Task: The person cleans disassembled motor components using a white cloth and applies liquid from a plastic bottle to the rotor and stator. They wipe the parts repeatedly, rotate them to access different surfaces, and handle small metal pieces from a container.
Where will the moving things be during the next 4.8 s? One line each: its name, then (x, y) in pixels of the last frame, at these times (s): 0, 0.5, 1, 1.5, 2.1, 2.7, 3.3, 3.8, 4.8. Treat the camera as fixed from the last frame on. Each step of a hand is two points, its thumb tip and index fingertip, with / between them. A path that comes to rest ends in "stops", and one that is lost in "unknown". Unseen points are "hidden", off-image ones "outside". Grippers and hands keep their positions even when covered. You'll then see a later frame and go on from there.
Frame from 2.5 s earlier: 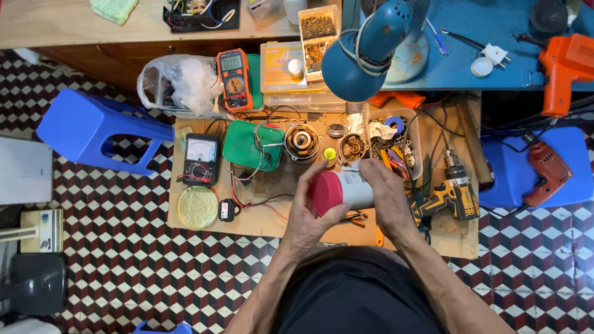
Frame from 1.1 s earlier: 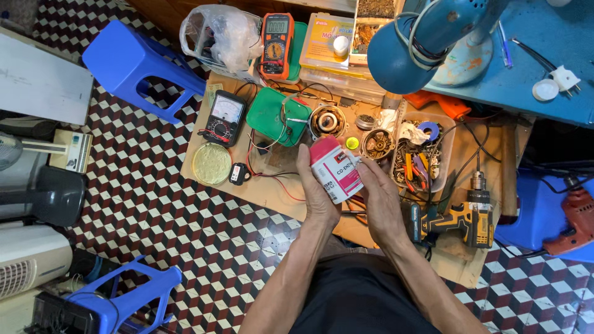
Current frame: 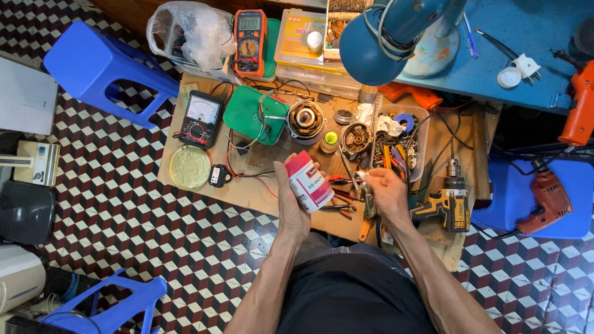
white plastic jar with pink label: (311, 186) (338, 186) (351, 182) (349, 183) (362, 161) (358, 155) (377, 158) (374, 163) (376, 163)
red plastic jar lid: (298, 164) (342, 176) (356, 172) (363, 179) (475, 105) (470, 86) stops
left hand: (279, 167)/(298, 154) (355, 197)/(326, 153) (360, 194)/(344, 167) (357, 195)/(349, 163) (376, 181)/(360, 142) (374, 169)/(347, 142) (338, 136)/(355, 133) (344, 132)/(378, 129) (354, 149)/(355, 147)
right hand: (367, 177)/(365, 175) (384, 166)/(385, 160) (339, 172)/(361, 161) (346, 184)/(366, 165) (448, 103)/(490, 81) (425, 132)/(440, 113) (369, 177)/(386, 143) (373, 186)/(380, 147) (363, 183)/(383, 147)

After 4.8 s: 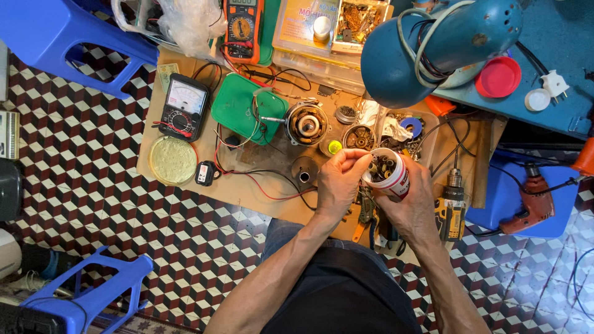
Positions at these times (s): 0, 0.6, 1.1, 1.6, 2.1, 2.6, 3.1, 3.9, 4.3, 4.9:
white plastic jar with pink label: (389, 173) (381, 167) (384, 166) (387, 160) (391, 158) (392, 162) (386, 169) (382, 167) (383, 167) (395, 166)
left hand: (367, 159)/(367, 154) (366, 154)/(372, 152) (361, 142)/(363, 140) (362, 147)/(363, 137) (365, 145)/(366, 136) (380, 150)/(383, 145) (386, 159)/(383, 155) (376, 166)/(374, 145) (380, 172)/(383, 150) (396, 172)/(392, 165)
right hand: (373, 195)/(399, 156) (364, 185)/(391, 151) (367, 183)/(397, 150) (369, 176)/(402, 143) (369, 178)/(404, 142) (372, 179)/(406, 145) (368, 184)/(396, 152) (366, 182)/(395, 146) (368, 179)/(398, 145) (372, 180)/(404, 144)

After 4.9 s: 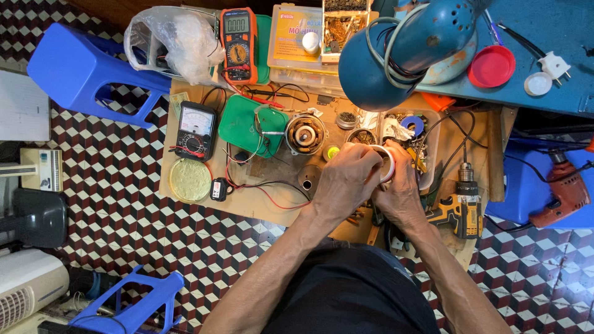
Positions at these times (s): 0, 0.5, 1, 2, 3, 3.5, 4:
white plastic jar with pink label: (383, 165) (373, 171) (378, 176) (381, 168) (389, 168) (381, 167) (383, 168)
handful of small metal washers and bushings: hidden hidden hidden (372, 159) (373, 147) stops
left hand: (380, 170)/(375, 164) (344, 134)/(368, 137) (360, 134)/(398, 132) (360, 131)/(393, 128) (359, 131)/(389, 123) (360, 128)/(387, 125) (357, 131)/(383, 123)
right hand: (363, 180)/(388, 143) (369, 197)/(388, 152) (385, 201)/(397, 155) (384, 195)/(403, 151) (381, 194)/(411, 157) (383, 194)/(404, 152) (381, 196)/(409, 155)

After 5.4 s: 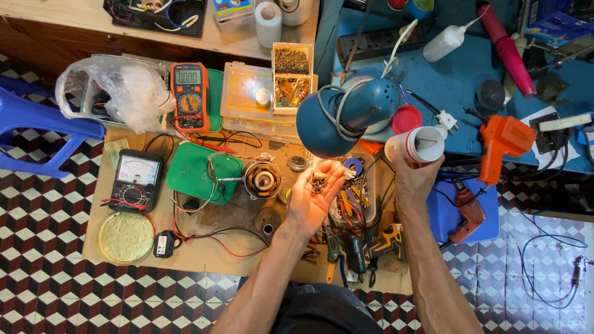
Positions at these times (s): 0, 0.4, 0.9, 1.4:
white plastic jar with pink label: (415, 147) (432, 117) (412, 119) (412, 119)
right hand: (394, 150)/(426, 139) (408, 121)/(451, 110) (320, 196)/(327, 188) (325, 190)/(325, 185)

